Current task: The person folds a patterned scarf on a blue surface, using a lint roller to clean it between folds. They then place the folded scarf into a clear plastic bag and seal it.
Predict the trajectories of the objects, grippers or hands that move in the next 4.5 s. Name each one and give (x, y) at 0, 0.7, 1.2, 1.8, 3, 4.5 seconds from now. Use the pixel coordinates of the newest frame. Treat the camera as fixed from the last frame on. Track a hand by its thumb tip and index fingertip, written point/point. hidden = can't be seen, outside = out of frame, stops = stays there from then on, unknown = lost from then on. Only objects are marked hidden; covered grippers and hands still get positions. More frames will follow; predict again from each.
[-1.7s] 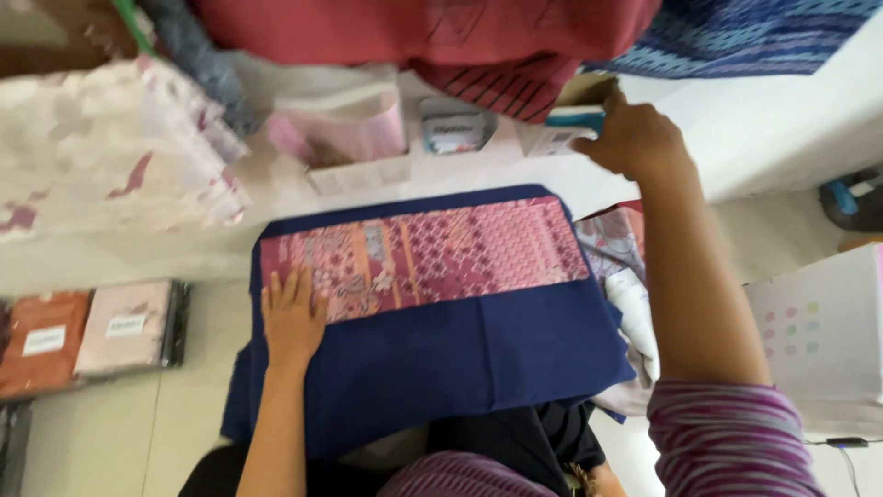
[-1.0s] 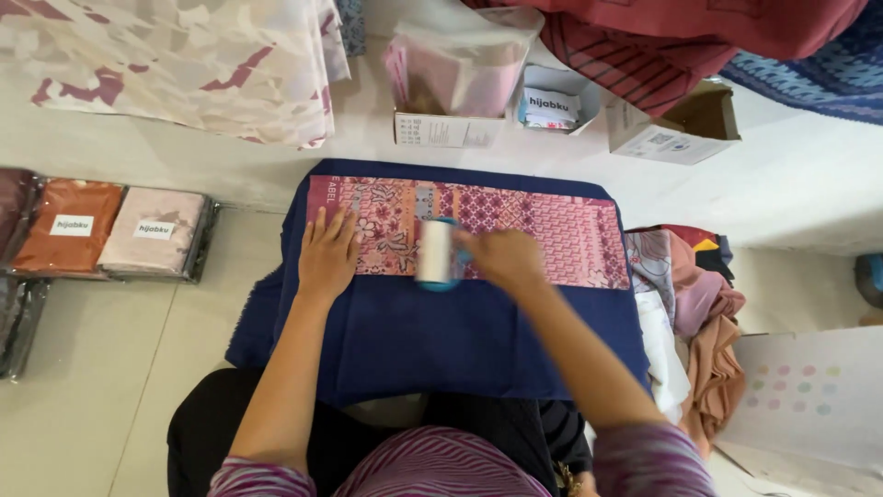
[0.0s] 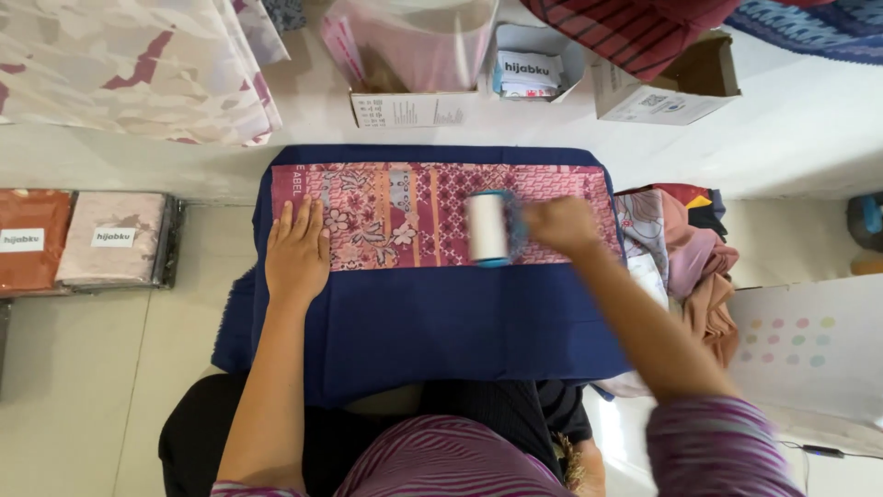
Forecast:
blue-handled lint roller: (508, 226) (608, 231) (481, 242) (490, 242) (536, 184) (727, 97)
left hand: (325, 235)/(320, 201) (323, 235)/(318, 202) (321, 234)/(316, 200) (326, 231)/(320, 197) (342, 214)/(336, 181) (341, 208)/(337, 174)
right hand: (528, 226)/(554, 224) (641, 224)/(642, 223) (501, 236)/(517, 238) (507, 223)/(527, 241) (557, 187)/(567, 183) (750, 102)/(720, 132)

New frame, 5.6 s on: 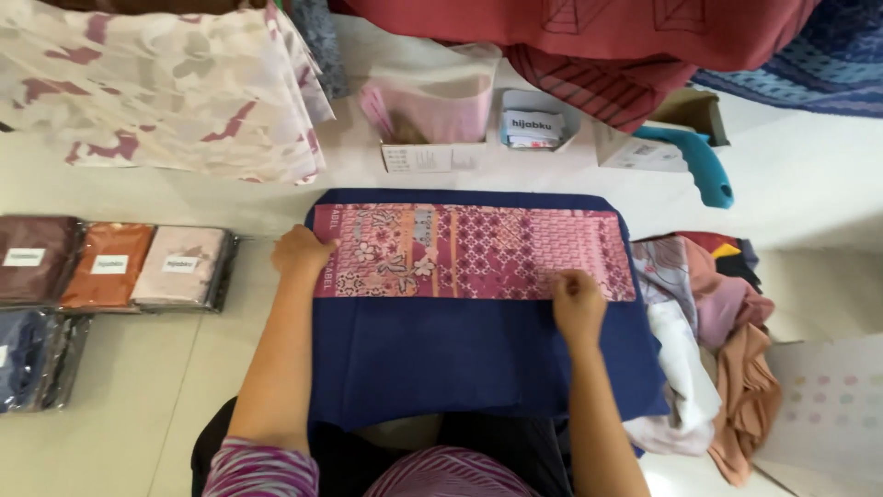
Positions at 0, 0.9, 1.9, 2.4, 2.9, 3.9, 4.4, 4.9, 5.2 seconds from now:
pink patterned scarf: (472, 253) (485, 251) (392, 283) (395, 285) (398, 285) (484, 269) stops
left hand: (335, 244)/(307, 240) (354, 245)/(359, 208) (253, 287)/(249, 248) (254, 273)/(248, 233) (254, 284)/(250, 239) (495, 253)/(490, 219) (446, 271)/(442, 237) (449, 285)/(444, 242) (433, 335)/(442, 281)
right hand: (561, 283)/(561, 280) (438, 317)/(449, 263) (628, 230)/(654, 236) (654, 236)/(655, 243) (602, 283)/(622, 254) (544, 246)/(514, 233) (536, 261)/(522, 247) (543, 262)/(529, 253) (543, 262)/(530, 253)

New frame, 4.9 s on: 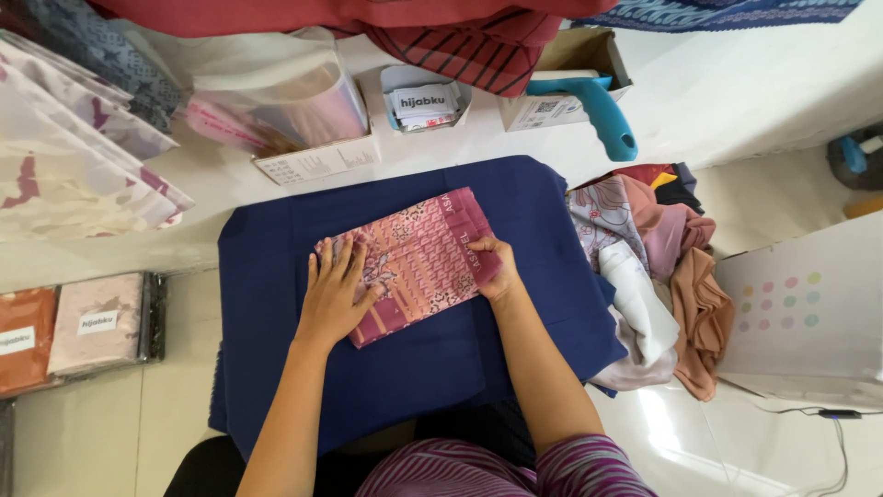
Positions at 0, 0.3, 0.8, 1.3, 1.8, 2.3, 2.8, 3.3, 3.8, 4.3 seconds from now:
left hand: (380, 290)/(364, 245) (372, 346)/(366, 291) (358, 348)/(358, 307) (335, 257)/(336, 245) (337, 265)/(325, 256) (373, 270)/(363, 238) (400, 309)/(389, 263) (400, 317)/(389, 274) (393, 308)/(360, 252) (368, 280)/(351, 247)
right hand: (475, 242)/(461, 235) (476, 242)/(463, 234) (471, 244)/(458, 233) (467, 246)/(454, 233) (467, 251)/(462, 228) (464, 250)/(463, 226) (485, 228)/(498, 194) (392, 259)/(385, 229) (437, 240)/(459, 206) (378, 280)/(372, 245)

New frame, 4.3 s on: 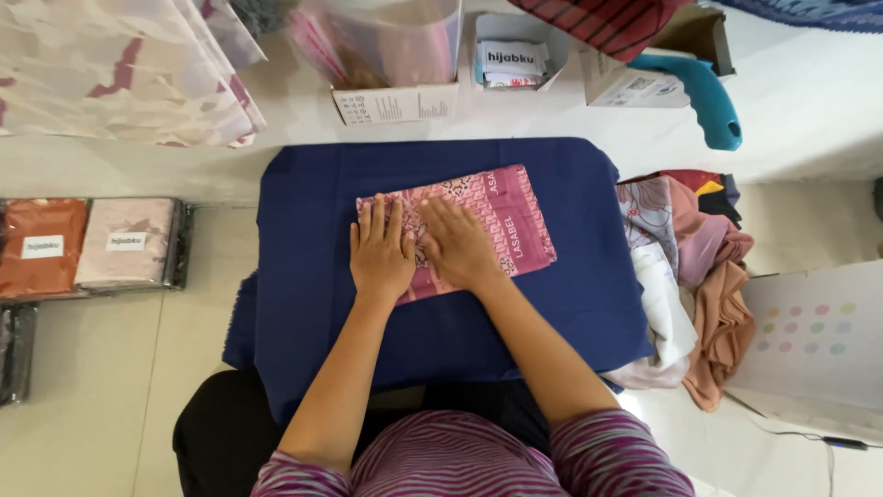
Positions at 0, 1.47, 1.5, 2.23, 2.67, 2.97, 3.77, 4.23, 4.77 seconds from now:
blue-handled lint roller: (695, 86) (695, 86) (695, 86) (695, 86) (680, 68) (797, 41) (491, 244) (445, 259) (550, 225)
left hand: (409, 237)/(396, 201) (422, 245)/(399, 206) (423, 244)/(399, 207) (424, 250)/(400, 210) (433, 260)/(405, 216) (428, 260)/(397, 215) (373, 249)/(360, 219) stops
right hand: (422, 239)/(420, 201) (439, 248)/(440, 209) (432, 256)/(430, 217) (582, 193)/(584, 180) (683, 82)/(717, 91) (777, 113)/(811, 94) (508, 224)/(531, 234) (469, 228)/(490, 246) (572, 199)/(596, 212)

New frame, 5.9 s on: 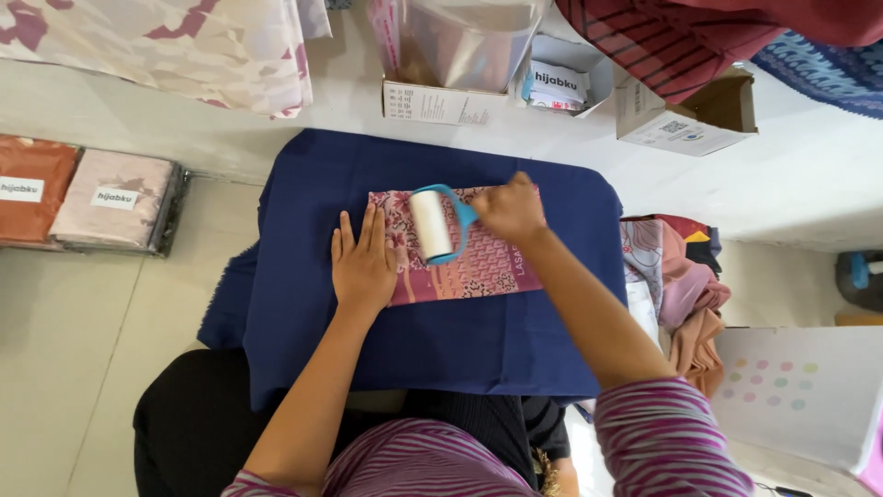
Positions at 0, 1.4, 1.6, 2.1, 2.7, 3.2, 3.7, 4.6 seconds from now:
blue-handled lint roller: (453, 220) (436, 235) (502, 224) (487, 228) (549, 282) (516, 198) (527, 216) (532, 223)
left hand: (388, 245)/(380, 210) (389, 243)/(382, 208) (389, 244)/(384, 207) (392, 244)/(383, 210) (452, 243)/(451, 206) (464, 249)/(462, 209) stops
right hand: (485, 196)/(490, 205) (470, 214)/(478, 221) (527, 202)/(543, 217) (520, 211)/(522, 215) (560, 300)/(569, 275) (522, 224)/(525, 206) (534, 238)/(536, 222) (542, 245)/(544, 228)

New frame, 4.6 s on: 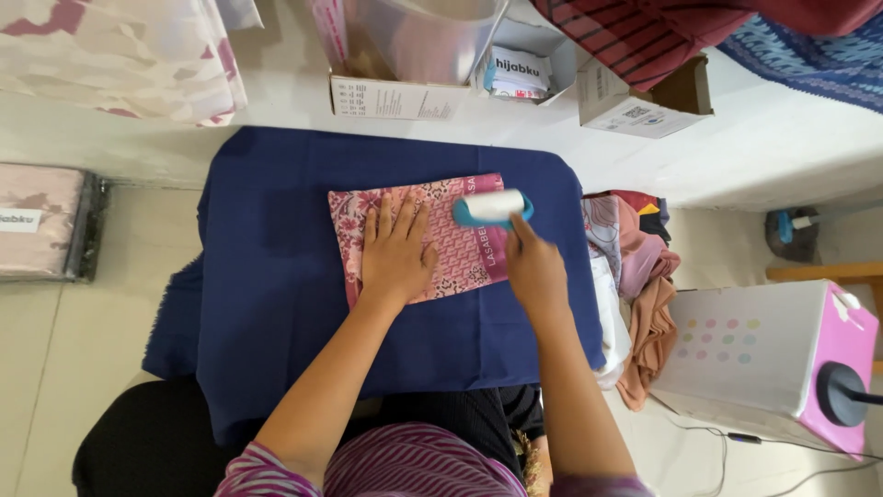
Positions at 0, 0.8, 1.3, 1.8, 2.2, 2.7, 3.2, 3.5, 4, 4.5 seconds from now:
pink patterned scarf: (422, 242) (422, 242) (422, 242) (424, 238) (439, 235) (457, 228) (473, 226) (483, 227) (485, 224) (488, 219)
blue-handled lint roller: (499, 215) (745, 144) (658, 111) (688, 118) stops
left hand: (432, 249)/(424, 205) (433, 248)/(427, 209) (437, 251)/(432, 211) (351, 203)/(337, 191) (372, 177)/(366, 168) (397, 175)/(420, 157) (470, 171)/(465, 170) (488, 170)/(474, 171) (488, 167)/(477, 148) (504, 241)/(507, 200)
right hand: (512, 238)/(512, 220) (761, 179)/(747, 152) (665, 117)/(660, 106) (419, 323)/(433, 277) (343, 327)/(404, 246) (427, 282)/(427, 245) (503, 269)/(481, 264) (523, 257)/(502, 248) (538, 240)/(532, 244) (517, 222)/(519, 194)

